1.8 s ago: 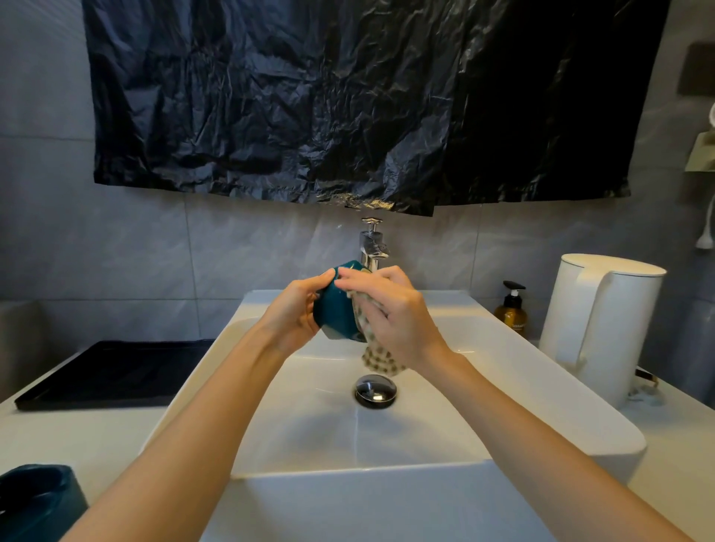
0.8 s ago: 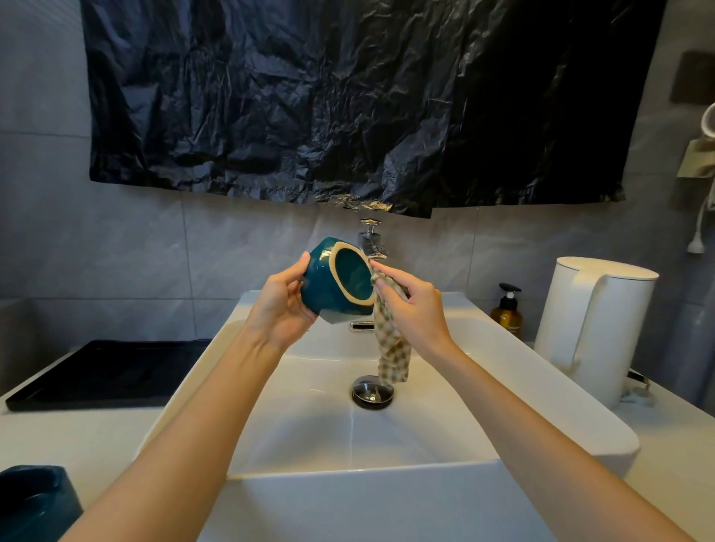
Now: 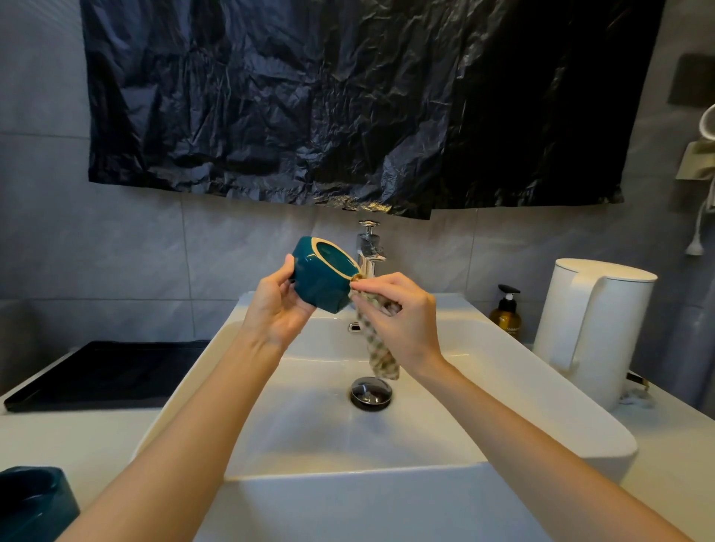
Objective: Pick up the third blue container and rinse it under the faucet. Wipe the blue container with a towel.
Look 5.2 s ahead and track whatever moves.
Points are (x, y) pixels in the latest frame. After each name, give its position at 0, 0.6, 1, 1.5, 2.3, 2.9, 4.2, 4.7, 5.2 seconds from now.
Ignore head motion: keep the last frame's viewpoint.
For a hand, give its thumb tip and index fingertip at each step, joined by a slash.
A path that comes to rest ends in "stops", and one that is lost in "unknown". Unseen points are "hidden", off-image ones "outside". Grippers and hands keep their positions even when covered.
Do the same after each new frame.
teal faceted ceramic ashtray: (324, 275) (334, 290) (345, 302) (344, 305) (337, 293) (376, 286) (472, 420) outside hidden
checkered towel: (379, 338) (382, 358) (389, 341) (379, 348) (384, 347) (458, 310) outside outside hidden
left hand: (298, 257)/(317, 257) (322, 263)/(339, 271) (337, 274)/(349, 280) (338, 276)/(350, 283) (325, 265)/(340, 273) (357, 256)/(370, 260) (449, 398)/(437, 411) (104, 471)/(49, 342) outside
right hand: (357, 296)/(357, 279) (356, 293)/(360, 281) (370, 279)/(373, 272) (365, 282)/(369, 278) (363, 293)/(366, 289) (426, 243)/(427, 237) (470, 308)/(449, 314) (166, 370)/(138, 395) outside

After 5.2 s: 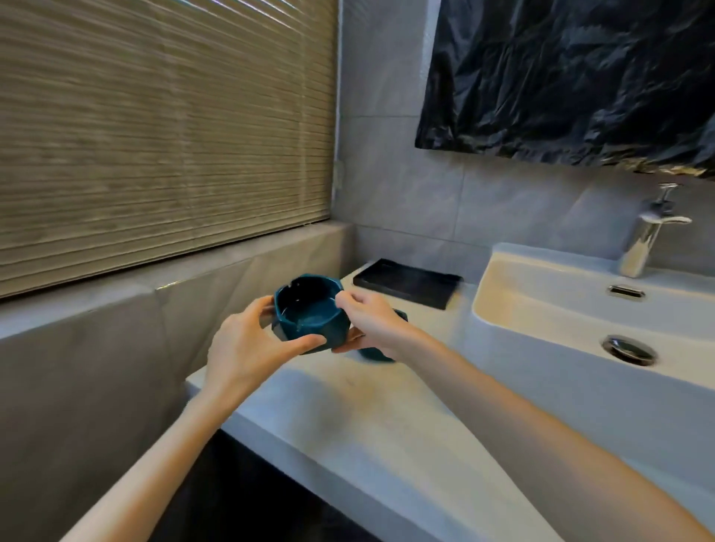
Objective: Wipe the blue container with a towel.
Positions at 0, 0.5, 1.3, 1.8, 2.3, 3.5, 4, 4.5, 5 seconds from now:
teal faceted ceramic ashtray: (312, 313) (260, 360) (272, 358) (272, 358) (272, 358) hidden hidden hidden hidden
teal faceted ceramic ashtray: (379, 351) (379, 351) (379, 351) (378, 336) (386, 288) (710, 252) outside outside (699, 296)
left hand: (321, 338)/(287, 295) (276, 375)/(250, 341) (297, 325)/(274, 292) (375, 346)/(358, 316) (381, 303)/(371, 262) (714, 283)/outside outside outside outside/(685, 277)
right hand: (338, 301)/(330, 309) (291, 348)/(304, 352) (365, 305)/(368, 295) (396, 333)/(400, 334) (403, 286)/(419, 269) outside outside outside outside

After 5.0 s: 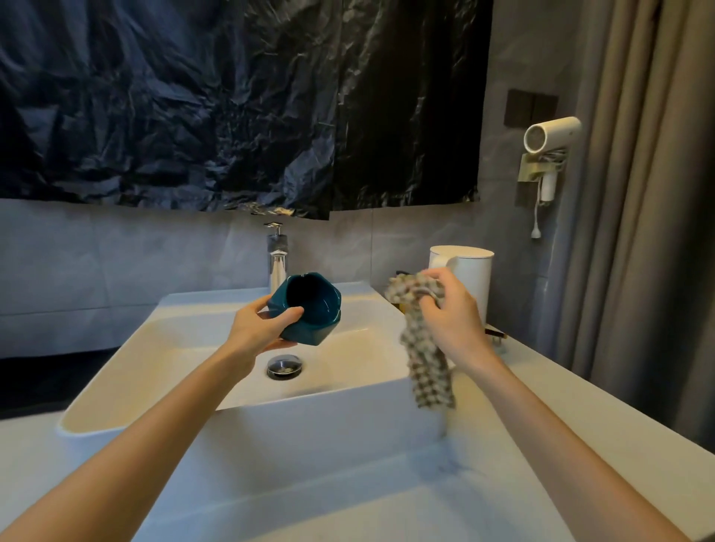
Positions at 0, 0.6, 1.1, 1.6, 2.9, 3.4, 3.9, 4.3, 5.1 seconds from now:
teal faceted ceramic ashtray: (306, 308) (280, 283) (285, 286) (271, 288) (260, 293) (263, 300) (260, 299) (258, 293) (255, 290)
checkered towel: (422, 341) (301, 339) (310, 311) (297, 311) (265, 293) (282, 331) (276, 338) (274, 343) (259, 343)
left hand: (299, 311)/(287, 300) (287, 297)/(270, 263) (293, 281)/(297, 262) (279, 279)/(286, 278) (260, 272)/(277, 283) (266, 277)/(285, 292) (265, 275)/(285, 294) (264, 276)/(274, 282) (261, 272)/(273, 281)
right hand: (426, 291)/(416, 280) (310, 279)/(310, 279) (311, 273)/(310, 266) (297, 274)/(301, 252) (274, 293)/(277, 302) (277, 297)/(257, 297) (271, 304)/(248, 308) (274, 305)/(280, 316) (274, 302)/(270, 317)

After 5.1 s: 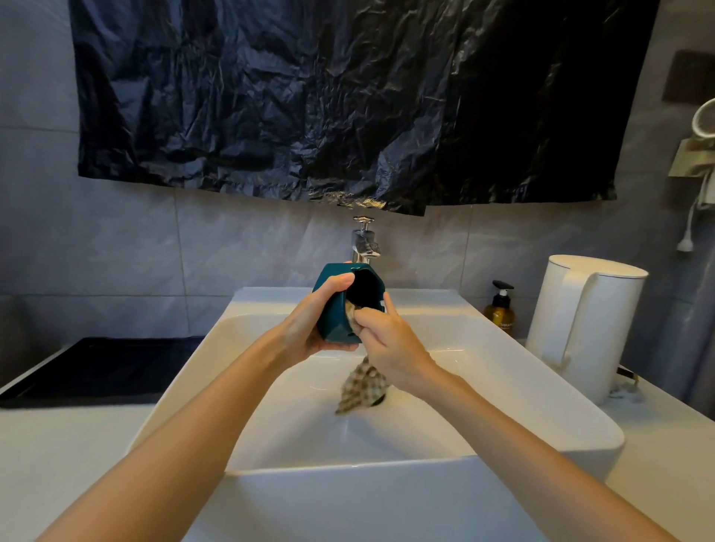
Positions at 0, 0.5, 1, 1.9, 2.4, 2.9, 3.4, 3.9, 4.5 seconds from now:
teal faceted ceramic ashtray: (347, 302) (354, 309) (355, 312) (375, 315) (360, 328) (364, 349) (362, 343) (364, 335) (371, 341)
checkered towel: (363, 382) (367, 323) (404, 291) (397, 325) (415, 306) (393, 341) (394, 350) (394, 335) (399, 347)
left hand: (355, 280)/(364, 289) (359, 285)/(371, 297) (362, 289)/(368, 300) (394, 321)/(383, 289) (356, 304)/(359, 293) (366, 316)/(374, 305) (365, 313)/(370, 304) (360, 308)/(367, 301) (379, 317)/(382, 301)
right hand: (367, 317)/(366, 338) (377, 318)/(371, 321) (422, 281)/(407, 278) (402, 299)/(409, 294) (428, 269)/(429, 262) (379, 307)/(376, 290) (393, 310)/(390, 321) (402, 299)/(394, 298) (384, 307)/(396, 302)

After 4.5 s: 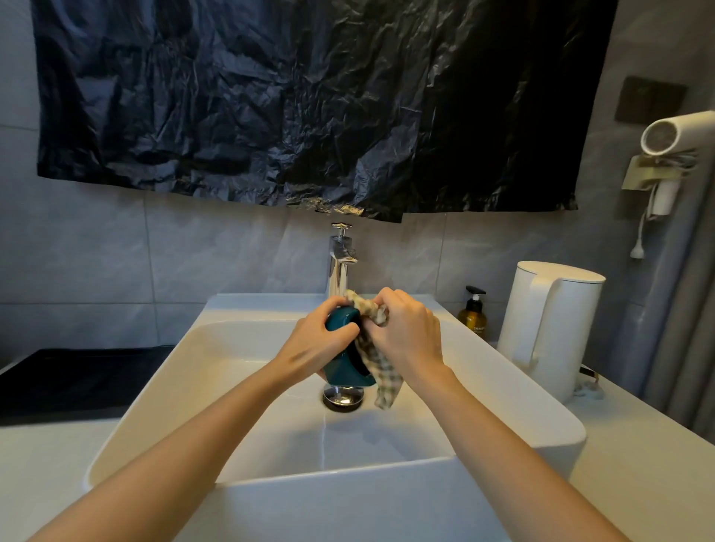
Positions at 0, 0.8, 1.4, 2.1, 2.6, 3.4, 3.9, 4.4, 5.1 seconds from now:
teal faceted ceramic ashtray: (349, 346) (326, 327) (332, 315) (325, 325) (322, 339) (328, 320) (322, 331) (331, 319) (330, 325)
checkered towel: (377, 352) (348, 307) (332, 381) (349, 362) (351, 377) (341, 352) (334, 369) (342, 370) (336, 380)
left hand: (357, 323)/(360, 306) (324, 294)/(325, 286) (320, 299)/(324, 288) (321, 302)/(326, 292) (322, 315)/(332, 306) (313, 303)/(326, 286) (316, 310)/(326, 296) (331, 309)/(325, 293) (309, 311)/(325, 295)
right hand: (362, 313)/(374, 307) (356, 317)/(343, 309) (314, 359)/(311, 333) (344, 359)/(338, 350) (353, 369)/(346, 358) (360, 370)/(353, 351) (338, 372)/(336, 355) (362, 369)/(349, 355) (346, 365)/(339, 357)

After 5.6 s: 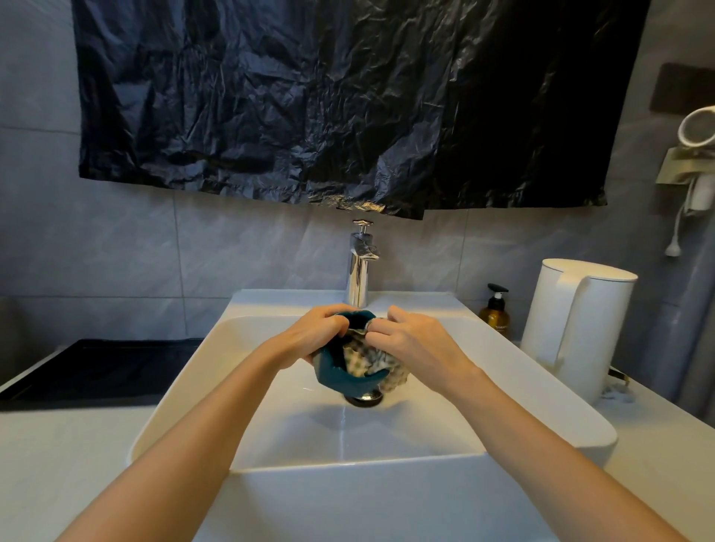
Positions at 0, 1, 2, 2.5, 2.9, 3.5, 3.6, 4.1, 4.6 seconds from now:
teal faceted ceramic ashtray: (347, 355) (354, 325) (353, 330) (358, 307) (355, 298) (359, 332) (353, 329) (347, 324) (346, 307)
checkered towel: (372, 360) (380, 315) (382, 365) (367, 347) (366, 351) (388, 345) (382, 345) (373, 359) (372, 347)
left hand: (342, 324)/(365, 312) (350, 308)/(359, 285) (357, 309)/(358, 298) (350, 299)/(353, 281) (341, 295)/(342, 273) (370, 317)/(357, 304) (362, 315)/(349, 301) (359, 316)/(349, 301) (356, 302)/(341, 293)
right hand: (388, 359)/(376, 349) (362, 313)/(358, 283) (372, 320)/(355, 284) (373, 309)/(379, 282) (375, 298)/(374, 285) (384, 312)/(371, 283) (378, 313)/(368, 283) (377, 321)/(362, 288) (373, 307)/(369, 273)

